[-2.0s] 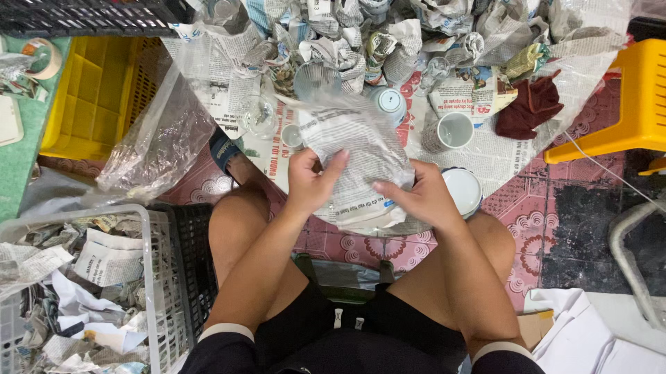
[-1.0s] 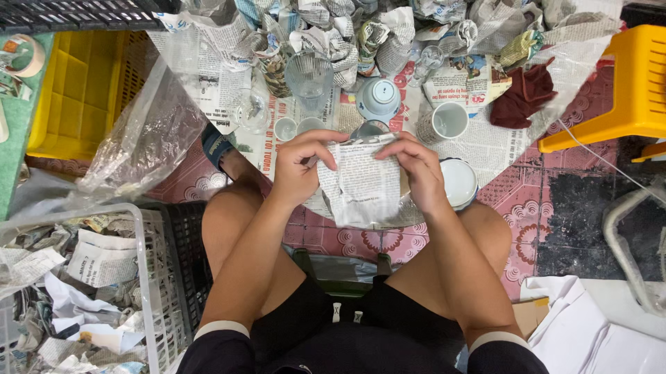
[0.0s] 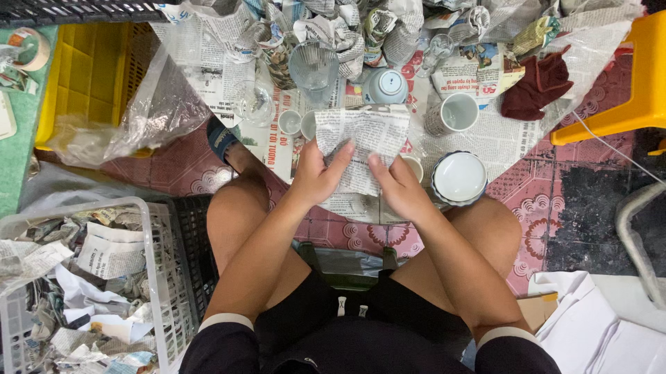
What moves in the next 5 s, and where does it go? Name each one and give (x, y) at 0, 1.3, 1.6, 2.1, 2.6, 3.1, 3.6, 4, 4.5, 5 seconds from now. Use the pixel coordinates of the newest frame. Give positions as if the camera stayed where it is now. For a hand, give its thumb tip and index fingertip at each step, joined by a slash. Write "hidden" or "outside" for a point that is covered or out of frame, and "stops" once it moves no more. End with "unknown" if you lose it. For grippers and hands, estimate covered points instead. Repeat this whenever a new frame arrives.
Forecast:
newspaper sheet with blue print: (360, 145) (376, 161) (381, 177) (375, 152) (373, 175) (373, 165) (375, 156) (375, 161) (375, 171) (374, 158)
left hand: (352, 145)/(354, 131) (360, 159)/(355, 152) (365, 186)/(363, 179) (362, 165)/(357, 160) (342, 166)/(354, 161) (357, 160)/(360, 149) (361, 166)/(362, 150) (353, 168)/(370, 151) (350, 190)/(366, 178) (364, 170)/(366, 145)
right hand: (373, 158)/(366, 146) (412, 163)/(405, 128) (392, 160)/(395, 138) (380, 158)/(382, 151) (382, 171)/(379, 167) (403, 156)/(377, 153) (380, 161)/(385, 143) (390, 163)/(386, 143) (401, 167)/(386, 167) (390, 148)/(384, 140)

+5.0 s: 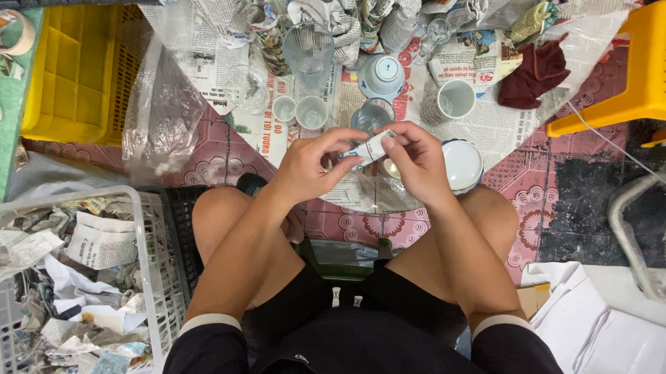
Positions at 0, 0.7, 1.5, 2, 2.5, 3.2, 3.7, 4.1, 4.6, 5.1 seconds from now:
newspaper sheet with blue print: (369, 150) (369, 152) (357, 155) (362, 162) (358, 160) (356, 145) (315, 184) (101, 285) hidden hidden
left hand: (359, 162)/(360, 136) (354, 165)/(374, 151) (353, 155)/(343, 155) (357, 152)/(353, 156) (350, 161)/(361, 149) (351, 150)/(355, 135) (305, 203)/(305, 192) (104, 283)/(88, 281) (126, 271)/(117, 252) (426, 183)/(445, 157)
right hand: (385, 139)/(379, 131) (368, 157)/(379, 124) (362, 161)/(361, 150) (373, 154)/(372, 153) (368, 159)/(375, 148) (369, 151)/(374, 140) (338, 177)/(338, 169) (270, 274)/(265, 274) (304, 234)/(295, 233) (455, 165)/(448, 162)

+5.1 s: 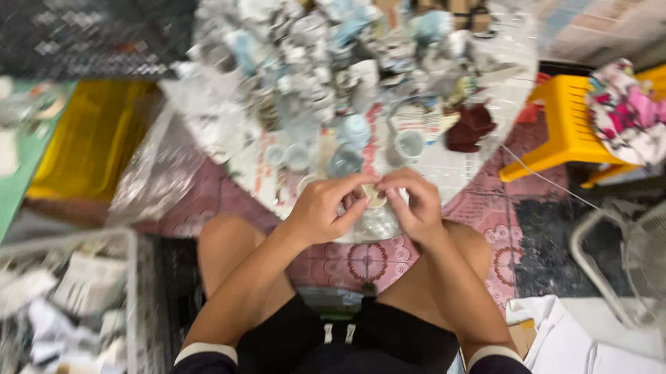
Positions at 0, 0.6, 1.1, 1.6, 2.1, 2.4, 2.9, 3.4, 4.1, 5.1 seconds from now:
newspaper sheet with red lettering: (421, 116) (419, 129) (416, 127) (444, 103) (361, 100) (306, 151) (304, 150) (312, 160) (337, 177) (360, 208)
white saucer with colorful pattern: hidden hidden hidden hidden hidden hidden (302, 150) (325, 163) (398, 136) (442, 158)
left hand: (365, 201)/(375, 179) (382, 201)/(399, 181) (383, 205)/(401, 183) (377, 205)/(397, 185) (300, 152)/(327, 157) (252, 155)/(298, 144) (280, 165)/(300, 156) (289, 162)/(309, 156) (300, 158)/(312, 152) (336, 172)/(338, 174)
right hand: (388, 189)/(383, 187) (424, 140)/(444, 142) (428, 134)/(430, 134) (446, 113)/(452, 112) (383, 146)/(381, 143) (338, 187)/(330, 177) (344, 159)/(342, 132) (348, 148)/(350, 146) (424, 138)/(419, 142) (462, 162)/(462, 164)

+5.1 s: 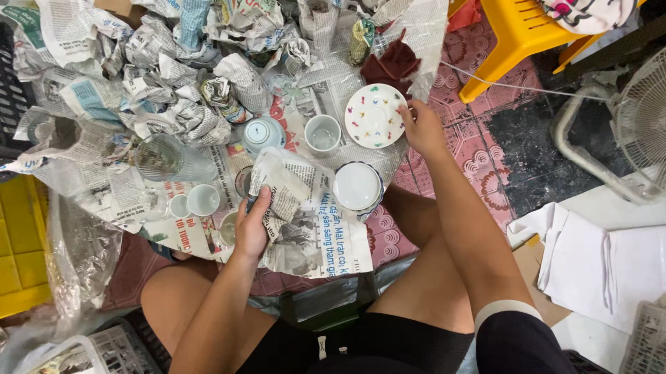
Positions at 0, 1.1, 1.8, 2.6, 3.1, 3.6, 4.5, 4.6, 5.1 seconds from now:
newspaper sheet with red lettering: (307, 213) (266, 241) (276, 226) (268, 216) (265, 213) (257, 215) (232, 207) (228, 202) (260, 210)
white saucer with colorful pattern: (376, 115) (347, 127) stops
left hand: (262, 190)/(271, 185) (262, 220)/(270, 209) (214, 213)/(216, 200) (222, 230)/(217, 204) (200, 223)/(203, 210) (226, 209)/(191, 180) (260, 236)/(251, 209) (240, 221)/(241, 199) (246, 221)/(241, 204)
right hand: (401, 108)/(404, 108) (274, 220)/(252, 188) (293, 175)/(289, 166) (287, 167)/(284, 155) (308, 164)/(309, 170) (303, 181)/(283, 185) (265, 245)/(232, 216) (259, 248)/(227, 215) (268, 202)/(266, 195)

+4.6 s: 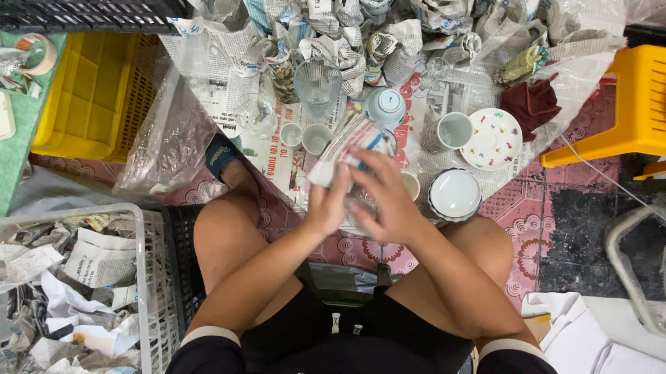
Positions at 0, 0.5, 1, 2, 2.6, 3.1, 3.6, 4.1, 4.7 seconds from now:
newspaper sheet with red lettering: (349, 151) (369, 172) (376, 179) (368, 157) (368, 156) (369, 168) (362, 177) (366, 180) (384, 187)
left hand: (347, 173)/(353, 154) (356, 176)/(358, 159) (343, 174)/(351, 155) (356, 168)/(346, 132) (350, 157)/(342, 129) (354, 175)/(362, 159) (345, 181)/(361, 160) (360, 187)/(361, 176) (368, 198)/(377, 184)
right hand: (355, 206)/(351, 161) (376, 169)/(376, 162) (385, 178)/(383, 156) (375, 169)/(385, 131) (383, 174)/(384, 155) (386, 173)/(380, 158) (382, 175)/(380, 157) (382, 175)/(378, 165) (370, 201)/(366, 164)

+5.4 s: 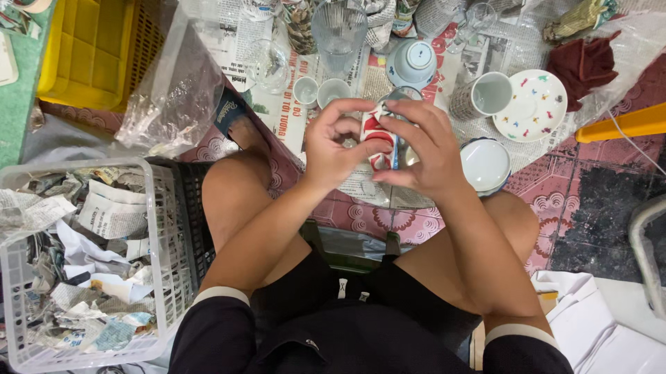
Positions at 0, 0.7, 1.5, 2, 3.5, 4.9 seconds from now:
newspaper sheet with red lettering: (379, 137) (403, 137) (389, 137) (385, 153) (146, 218) (79, 241)
left hand: (386, 146)/(373, 108) (389, 151)/(388, 118) (379, 140)/(380, 122) (379, 141)/(380, 138) (164, 220)/(164, 215) outside
right hand: (375, 175)/(390, 125) (396, 139)/(406, 125) (398, 136)/(399, 129) (398, 140)/(402, 142) (326, 200)/(315, 193) (350, 184)/(344, 161)

